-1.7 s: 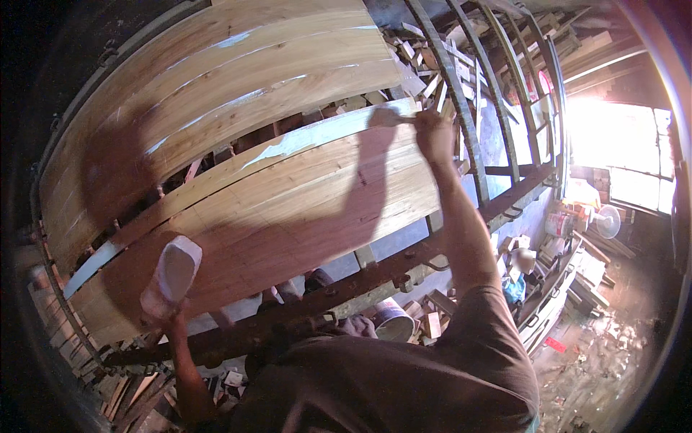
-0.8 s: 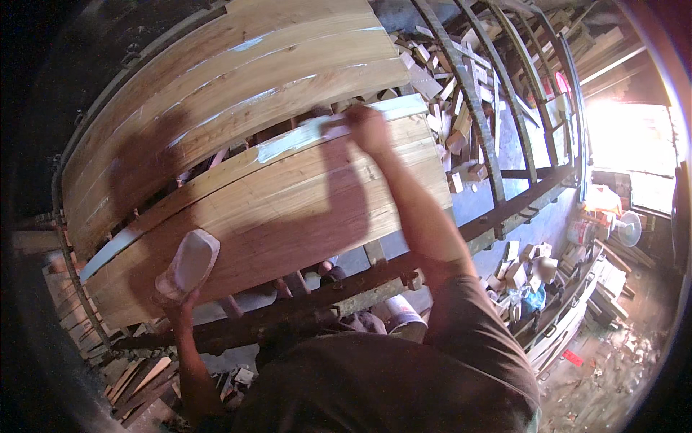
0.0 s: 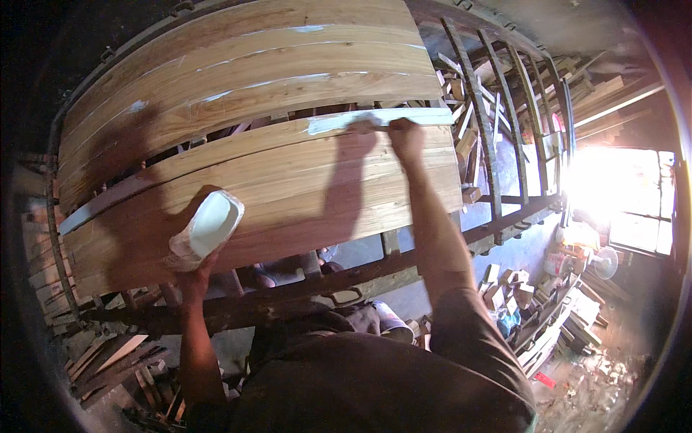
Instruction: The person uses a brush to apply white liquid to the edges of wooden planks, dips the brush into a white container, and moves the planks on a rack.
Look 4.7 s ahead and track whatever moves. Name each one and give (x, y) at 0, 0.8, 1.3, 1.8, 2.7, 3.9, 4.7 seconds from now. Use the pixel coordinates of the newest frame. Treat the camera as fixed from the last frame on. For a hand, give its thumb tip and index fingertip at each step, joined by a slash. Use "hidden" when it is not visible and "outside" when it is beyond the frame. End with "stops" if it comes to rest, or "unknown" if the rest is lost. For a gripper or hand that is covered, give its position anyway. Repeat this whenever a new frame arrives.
paint brush: (374, 128) (313, 121) (436, 113) (429, 118) (171, 211) (180, 165) (188, 159)
white plastic glue container: (209, 229) (193, 234) (187, 235) (184, 239) (159, 234) (133, 246) (148, 249)
left hand: (218, 252)/(192, 237) (199, 265)/(180, 248) (187, 269)/(179, 260) (182, 268)/(178, 262) (171, 253)/(157, 236) (143, 267)/(128, 255) (142, 264)/(134, 253)
right hand: (386, 126)/(388, 126) (328, 136)/(319, 126) (449, 113)/(449, 112) (448, 126)/(447, 124) (183, 205)/(182, 202) (197, 167)/(199, 166) (210, 156)/(209, 154)

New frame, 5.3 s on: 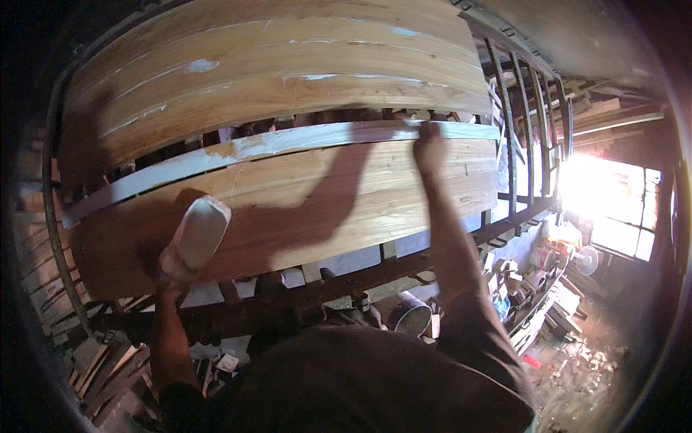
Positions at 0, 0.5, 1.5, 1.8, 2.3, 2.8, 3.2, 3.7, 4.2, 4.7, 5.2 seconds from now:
paint brush: (411, 124) (447, 138) (203, 152) (286, 135) (238, 143) (260, 139) (287, 149) (347, 151) (458, 147) (399, 128) (501, 132)
left hand: (190, 251)/(187, 231) (190, 251)/(190, 228) (197, 243)/(158, 233) (193, 245)/(158, 237) (181, 245)/(165, 234) (195, 248)/(160, 233) (191, 255)/(162, 237) (186, 254)/(157, 236) (179, 253)/(150, 236) (172, 255)/(143, 240) unknown
right hand: (423, 135)/(421, 126) (462, 142)/(461, 145) (221, 167)/(209, 157) (306, 140)/(296, 133) (261, 149)/(262, 148) (283, 153)/(283, 149) (314, 163)/(308, 172) (366, 171)/(361, 160) (466, 156)/(462, 159) (418, 128)/(417, 132) (512, 137)/(515, 141)

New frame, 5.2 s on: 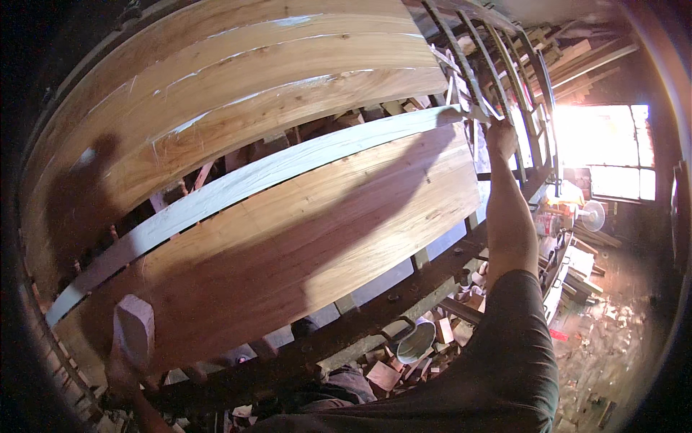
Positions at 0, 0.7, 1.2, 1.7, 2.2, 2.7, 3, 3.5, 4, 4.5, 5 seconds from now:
paint brush: (471, 115) (142, 225) (174, 206) (109, 269) (94, 347) (107, 323) (101, 269) (129, 238) (163, 212) (68, 282) (44, 293)
white plastic glue container: (137, 324) (145, 319) (139, 325) (101, 346) (100, 351) (78, 338) (84, 342) stops
right hand: (488, 118)/(493, 122) (147, 221)/(154, 216) (175, 211)/(191, 204) (118, 270)/(127, 271) (105, 350)/(102, 348) (111, 318)/(116, 325) (110, 276)/(116, 277) (132, 242)/(135, 235) (168, 218)/(172, 212) (67, 280)/(71, 281) (42, 288)/(44, 285)

